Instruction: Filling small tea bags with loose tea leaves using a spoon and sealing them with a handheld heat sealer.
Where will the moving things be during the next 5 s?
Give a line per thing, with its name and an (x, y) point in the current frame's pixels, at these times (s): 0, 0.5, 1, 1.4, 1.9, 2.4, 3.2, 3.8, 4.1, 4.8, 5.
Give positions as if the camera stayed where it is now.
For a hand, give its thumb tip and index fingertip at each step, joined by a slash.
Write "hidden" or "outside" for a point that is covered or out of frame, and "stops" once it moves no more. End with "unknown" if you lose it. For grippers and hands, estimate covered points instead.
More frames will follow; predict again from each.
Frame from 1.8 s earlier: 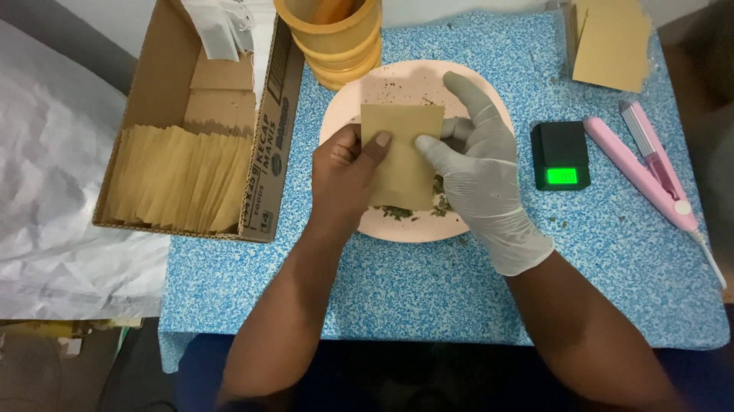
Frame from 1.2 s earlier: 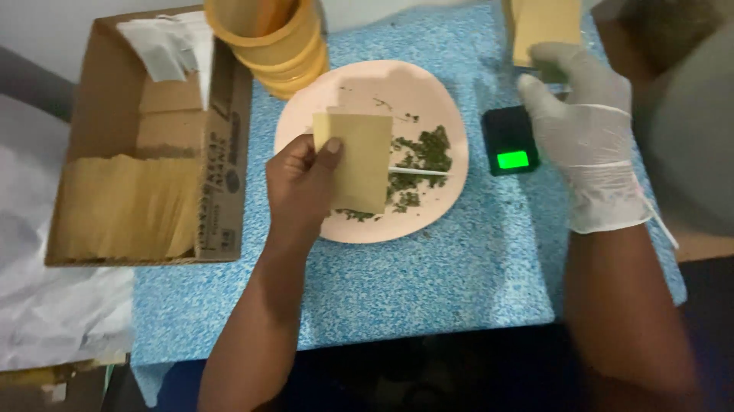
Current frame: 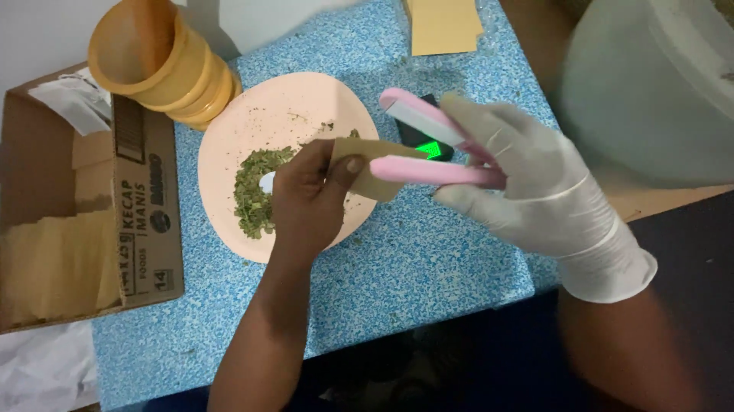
brown paper tea pouch: (374, 162) (387, 169) (381, 171) (382, 194) (378, 190) (372, 163) stops
pink handheld heat sealer: (450, 154) (419, 172) (409, 174) (409, 174) (407, 172) (421, 149) (419, 148) stops
left hand: (353, 162)/(357, 153) (353, 173)/(364, 160) (358, 176)/(366, 159) (358, 177)/(361, 157) (358, 175)/(364, 159) (343, 164)/(341, 145) (350, 166)/(349, 153) stops
right hand: (442, 192)/(449, 98) (409, 196)/(416, 136) (406, 193)/(411, 143) (404, 193)/(409, 144) (400, 187)/(407, 146) (419, 159)/(427, 122) (420, 156)/(423, 123) (417, 157)/(422, 123) stops

